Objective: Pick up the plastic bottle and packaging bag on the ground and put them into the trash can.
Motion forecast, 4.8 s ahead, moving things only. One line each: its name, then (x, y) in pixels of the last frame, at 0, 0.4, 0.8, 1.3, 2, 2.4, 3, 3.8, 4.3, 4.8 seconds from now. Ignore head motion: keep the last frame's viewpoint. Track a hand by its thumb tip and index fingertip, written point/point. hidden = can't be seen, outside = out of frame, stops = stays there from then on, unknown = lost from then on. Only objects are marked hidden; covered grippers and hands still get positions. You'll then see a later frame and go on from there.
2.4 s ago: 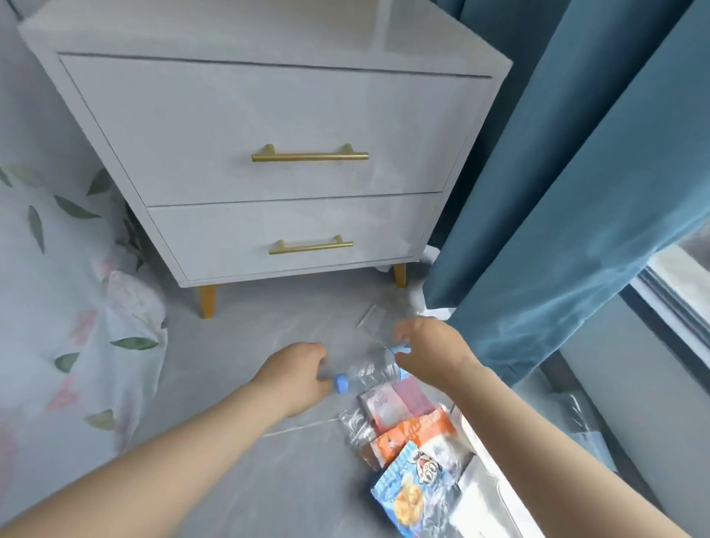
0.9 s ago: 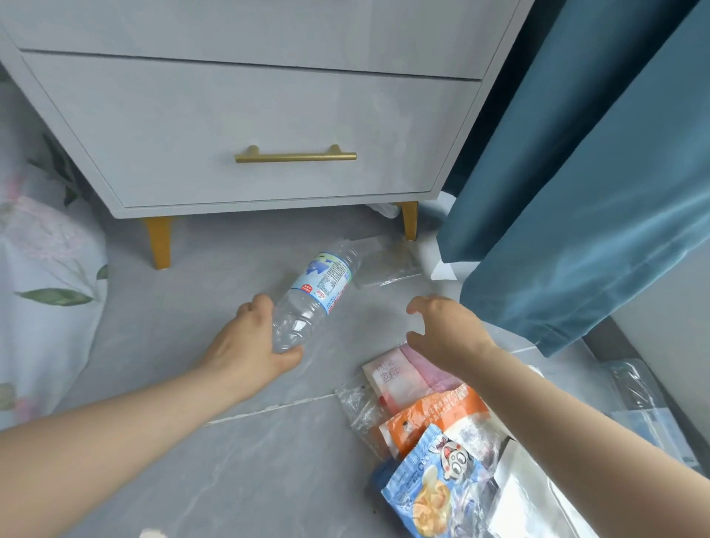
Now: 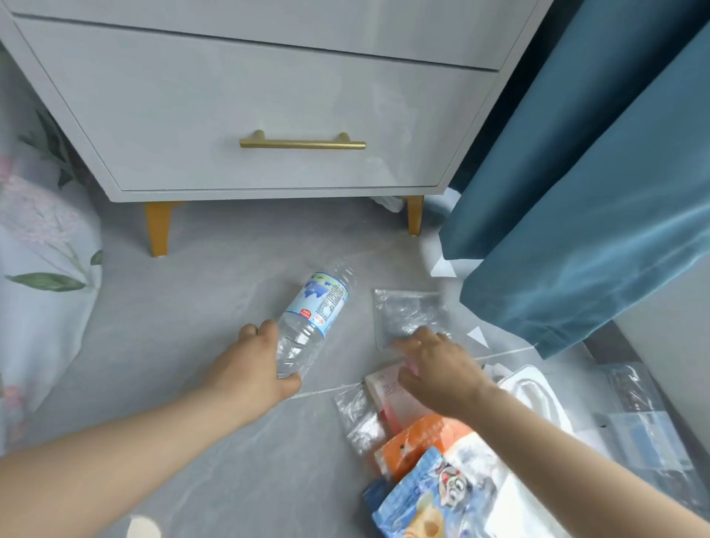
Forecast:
clear water bottle with blue label: (312, 314) (343, 342) (342, 342) (339, 357) (340, 377) stops
bunch of clear, orange and blue packaging bags: (422, 444) (422, 444) (422, 444) (422, 444) outside outside (429, 511) outside (434, 441) (418, 418)
left hand: (299, 368)/(273, 340) (320, 402)/(297, 368) (319, 406)/(296, 367) (314, 429)/(288, 383) (306, 448)/(283, 400) stops
right hand: (400, 363)/(389, 337) (434, 364)/(428, 343) (419, 373)/(424, 324) (449, 396)/(484, 400) outside outside outside outside/(439, 530) (470, 466)/(462, 420) (434, 430)/(420, 364)

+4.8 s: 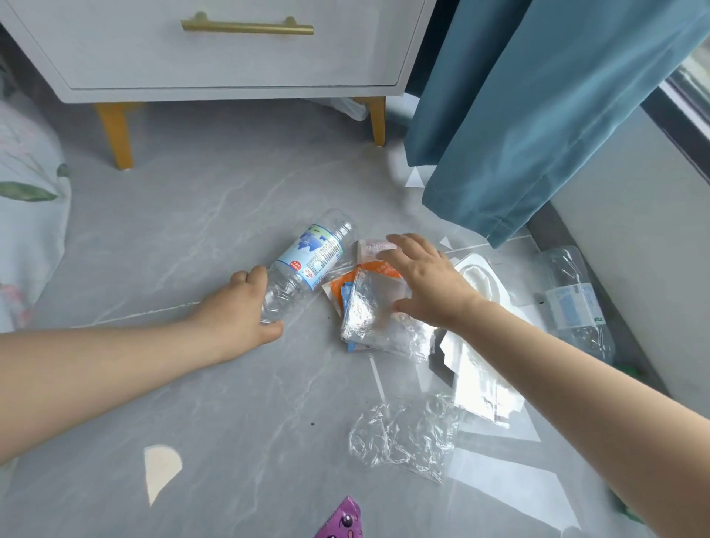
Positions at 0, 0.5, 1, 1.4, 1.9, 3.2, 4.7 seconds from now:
bunch of clear, orange and blue packaging bags: (383, 307) (384, 328) (386, 278) (379, 294) (386, 313) (369, 325) (367, 342)
right hand: (391, 306)/(379, 253) (389, 318)/(399, 296) (395, 274)/(423, 256) (380, 293)/(393, 235) (396, 307)/(404, 276) (371, 337)/(356, 247) (377, 332)/(379, 315)

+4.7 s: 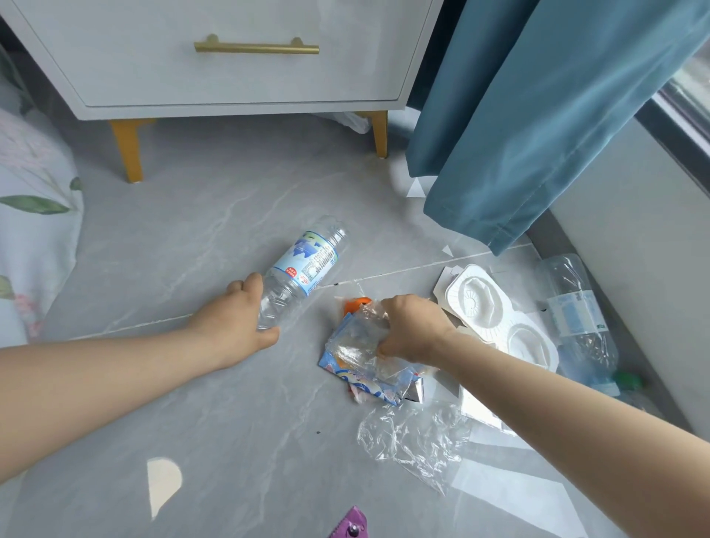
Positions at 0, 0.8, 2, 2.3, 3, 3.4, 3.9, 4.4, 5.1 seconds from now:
bunch of clear, orange and blue packaging bags: (372, 351) (384, 343) hidden hidden hidden hidden hidden hidden hidden
left hand: (279, 326)/(255, 291) (291, 334)/(265, 308) unknown
right hand: (382, 340)/(384, 323) (404, 328)/(413, 314) unknown

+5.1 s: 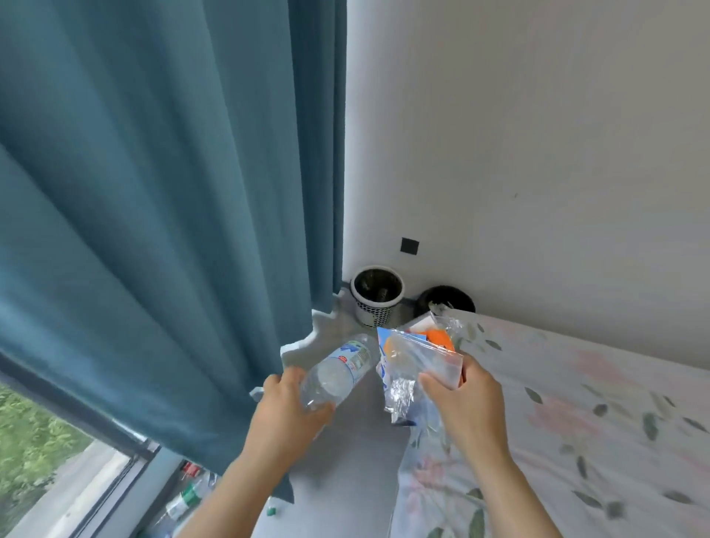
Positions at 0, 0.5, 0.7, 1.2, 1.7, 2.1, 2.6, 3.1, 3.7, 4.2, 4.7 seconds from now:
clear water bottle with blue label: (338, 372) (367, 344) (368, 329) (379, 294) (388, 261) (385, 248) (376, 263) (378, 285) (378, 293) stops
bunch of clear, orange and blue packaging bags: (417, 364) (436, 330) (428, 304) (433, 257) (448, 216) (436, 204) (431, 217) (430, 249) (442, 272) (462, 280) (448, 303)
left hand: (329, 397)/(309, 378) (359, 333)/(349, 310) (352, 302)/(346, 287) (370, 257)/(364, 247) (387, 219)/(381, 219) (381, 204)/(378, 203) (377, 219)/(373, 220) (382, 248)/(378, 248) (396, 268)/(395, 268) (418, 275)/(417, 276) (417, 289)/(416, 289)
right hand: (425, 375)/(432, 373) (440, 333)/(449, 328) (430, 304)/(441, 303) (437, 258)/(442, 261) (453, 214)/(456, 213) (442, 200)/(443, 200) (437, 216)/(437, 214) (436, 248)/(435, 247) (447, 270)/(449, 272) (470, 281)/(467, 282) (452, 307)/(452, 310)

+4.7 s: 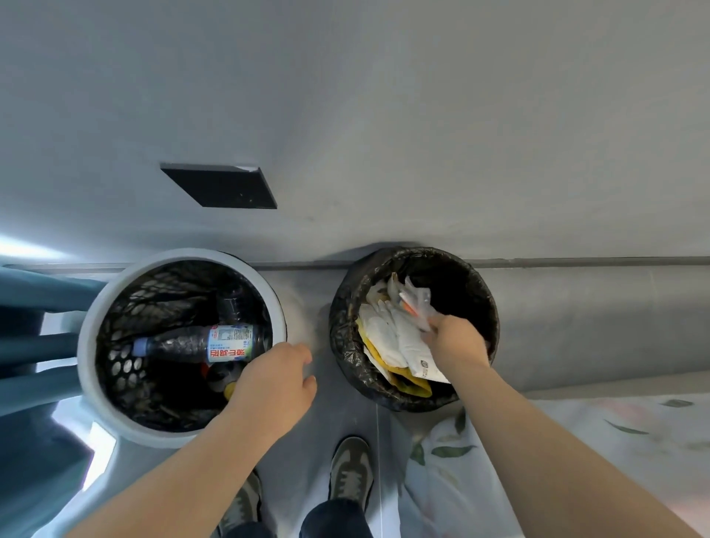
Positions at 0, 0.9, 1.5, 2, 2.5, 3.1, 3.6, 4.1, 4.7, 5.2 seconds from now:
bunch of clear, orange and blue packaging bags: (414, 305) (421, 333) (421, 333) (421, 333) hidden hidden hidden hidden hidden hidden
left hand: (313, 365)/(313, 347) (193, 530)/(209, 483) unknown
right hand: (430, 332)/(431, 333) (465, 476)/(439, 397) unknown

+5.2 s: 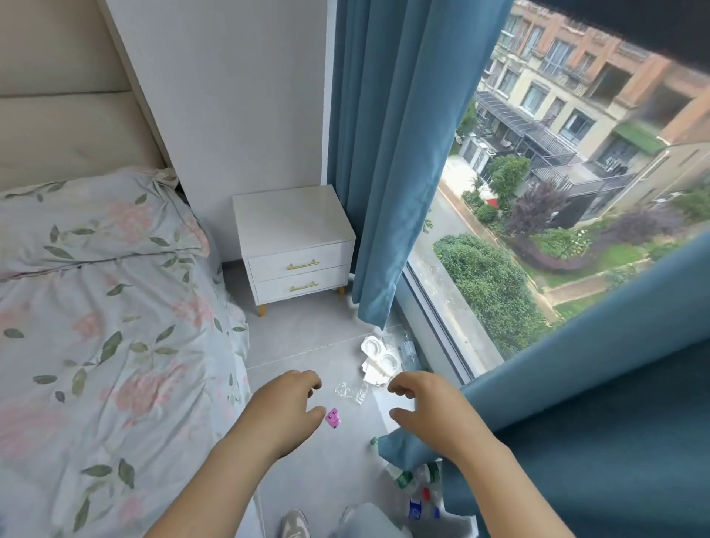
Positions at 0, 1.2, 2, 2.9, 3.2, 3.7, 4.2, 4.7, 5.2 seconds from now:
white two-cup plastic tray: (379, 354) (379, 354) (379, 354) (378, 352) (368, 360) (356, 372) (354, 353) (353, 357) (352, 363)
left hand: (325, 398)/(324, 375) (375, 295)/(374, 292) (363, 335)/(362, 333) (358, 352)/(357, 346) (361, 356)/(357, 342) (353, 370)/(350, 362) (347, 351)/(346, 350) (347, 356)/(346, 355) (345, 361)/(348, 361)
right hand: (393, 403)/(385, 381) (416, 311)/(413, 305) (386, 346)/(387, 341) (378, 362)/(390, 348) (372, 372)/(381, 353) (365, 378)/(373, 355) (363, 385)/(383, 367) (369, 384)/(378, 380) (370, 373)/(372, 368)

